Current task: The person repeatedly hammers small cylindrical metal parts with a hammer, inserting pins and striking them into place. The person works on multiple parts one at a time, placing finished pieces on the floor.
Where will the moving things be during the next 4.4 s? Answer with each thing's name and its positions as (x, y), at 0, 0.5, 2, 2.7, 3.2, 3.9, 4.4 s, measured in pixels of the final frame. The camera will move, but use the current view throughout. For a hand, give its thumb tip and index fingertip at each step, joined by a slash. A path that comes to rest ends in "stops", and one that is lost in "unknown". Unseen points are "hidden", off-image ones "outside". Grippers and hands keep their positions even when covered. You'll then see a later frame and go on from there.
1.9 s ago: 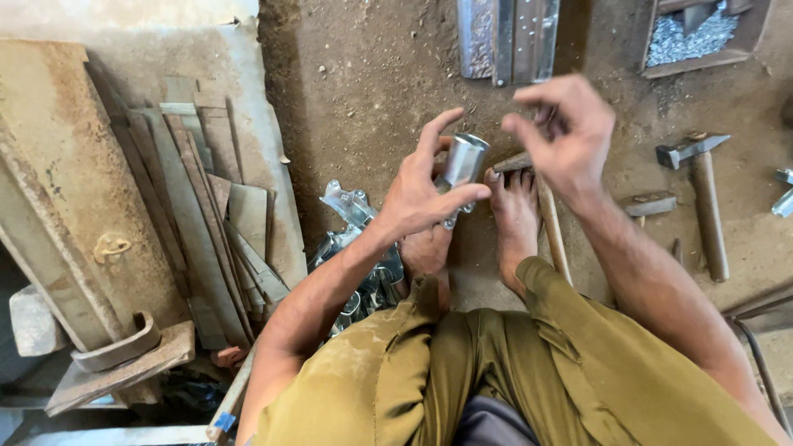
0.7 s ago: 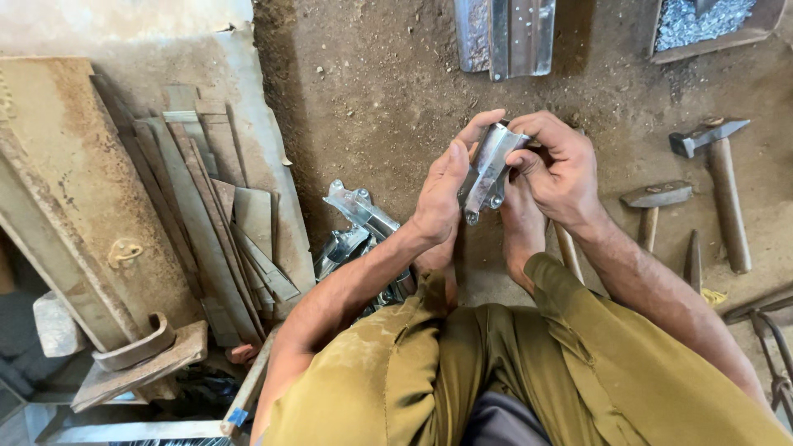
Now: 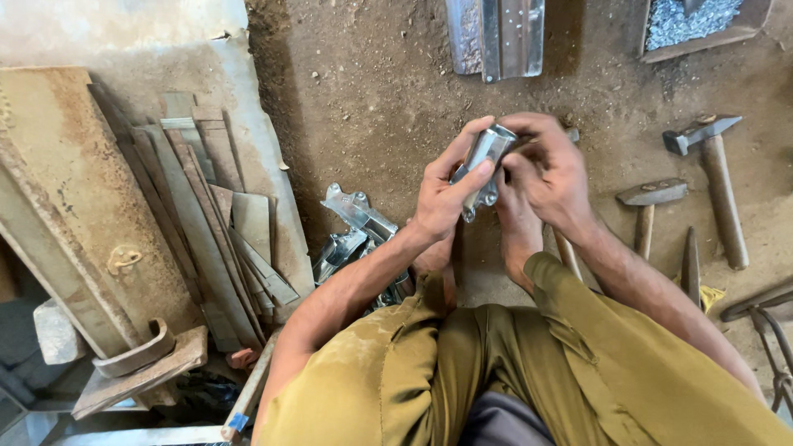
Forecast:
shiny cylindrical metal part with bracket: (486, 161) (479, 118) (477, 97) (456, 118) (459, 121) (468, 140) (468, 143)
hammer with light wooden handle: (563, 245) (558, 175) (616, 196) (553, 188) (576, 203) stops
left hand: (487, 167)/(485, 120) (482, 121)/(472, 70) (483, 103)/(480, 54) (468, 133)/(455, 70) (464, 166)/(448, 92) (460, 147)/(469, 110) (465, 142)/(473, 112)
right hand: (509, 160)/(515, 136) (577, 230)/(590, 213) (624, 194)/(650, 184) (607, 192)/(627, 184) (679, 29)/(675, 26) (496, 74)/(512, 57) (480, 142)/(472, 116)

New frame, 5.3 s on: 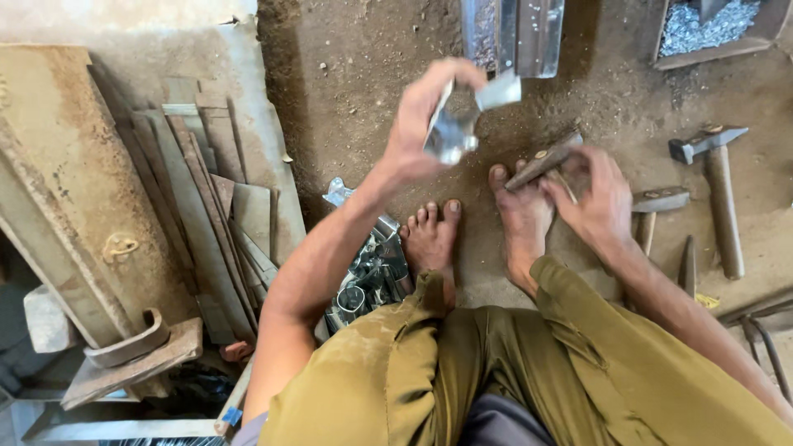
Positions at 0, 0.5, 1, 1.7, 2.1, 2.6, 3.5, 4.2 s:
shiny cylindrical metal part with bracket: (456, 124) (459, 95) (463, 94) (466, 92) (466, 91) (467, 88) (447, 47) (491, 31)
hammer with light wooden handle: (560, 183) (602, 172) (603, 147) (613, 179) (579, 127) (633, 172) (637, 180) (632, 65)
left hand: (471, 128)/(478, 93) (470, 102)/(466, 77) (467, 99)/(470, 78) (467, 97)/(470, 74) (465, 97)/(469, 75) (467, 95)/(469, 72) (472, 83)/(466, 18) (516, 69)/outside
right hand: (545, 184)/(570, 157) (603, 224)/(623, 207) (603, 187)/(612, 173) (593, 180)/(613, 166) (593, 182)/(609, 174) (619, 197)/(645, 181) (614, 221)/(636, 203) (616, 126)/(628, 68)

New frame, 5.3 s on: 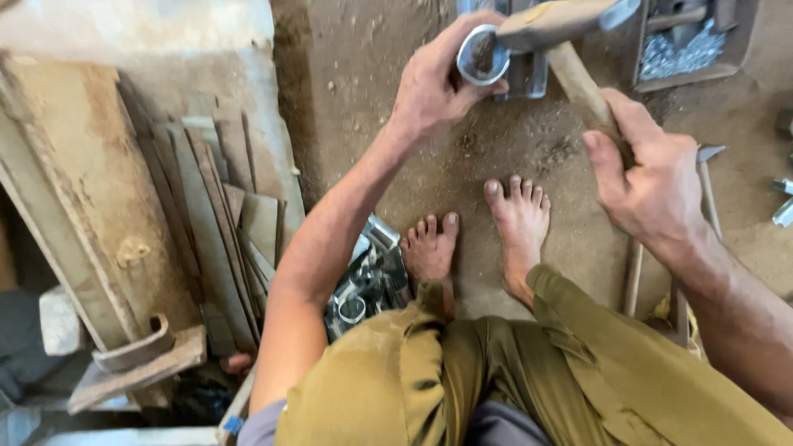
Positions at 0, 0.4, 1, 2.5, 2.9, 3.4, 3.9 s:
shiny cylindrical metal part with bracket: (483, 56) (476, 145) (482, 136) (544, 127) hidden hidden hidden
hammer with light wooden handle: (574, 72) (604, 134) (572, 153) (534, 201) (544, 203) (528, 177) (528, 177)
left hand: (508, 82)/(497, 19) (470, 113)/(494, 110) (478, 103)/(499, 109) (522, 166)/(522, 115) (648, 33)/outside (325, 322)/(316, 315) (369, 307)/(357, 305)
right hand: (608, 149)/(619, 104) (619, 195)/(628, 167) (579, 187)/(592, 153) (544, 236)/(553, 216) (557, 239)/(564, 219) (585, 124)/(579, 91) (528, 186)/(487, 149)

